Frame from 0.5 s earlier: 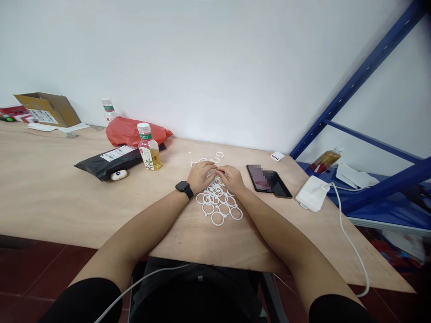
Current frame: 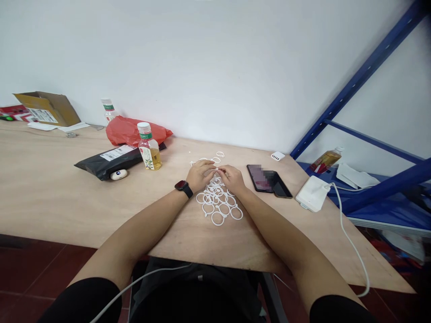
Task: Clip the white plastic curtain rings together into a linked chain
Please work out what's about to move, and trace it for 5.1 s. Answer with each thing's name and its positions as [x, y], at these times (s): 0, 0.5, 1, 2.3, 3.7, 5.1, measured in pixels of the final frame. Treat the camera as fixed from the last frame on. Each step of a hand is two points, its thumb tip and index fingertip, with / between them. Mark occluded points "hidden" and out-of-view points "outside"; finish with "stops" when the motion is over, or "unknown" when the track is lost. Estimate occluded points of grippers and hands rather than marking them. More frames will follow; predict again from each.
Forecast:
white plastic curtain ring: [193, 163] [193, 163] [192, 164] [216, 169] [217, 179] hidden
white plastic curtain ring: hidden hidden [209, 165] hidden [209, 165] [218, 169]
left hand: [215, 170]/[216, 169] [215, 170]/[216, 170] [203, 171]/[200, 168] [213, 170]/[216, 168] [214, 175]/[214, 167] [215, 176]/[216, 176]

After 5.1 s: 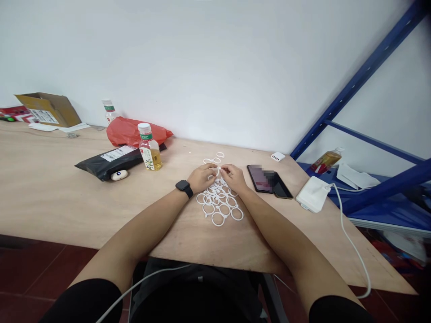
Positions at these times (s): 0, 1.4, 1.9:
left hand: [215, 177]/[216, 177] [211, 173]/[210, 166] [211, 174]/[209, 165]

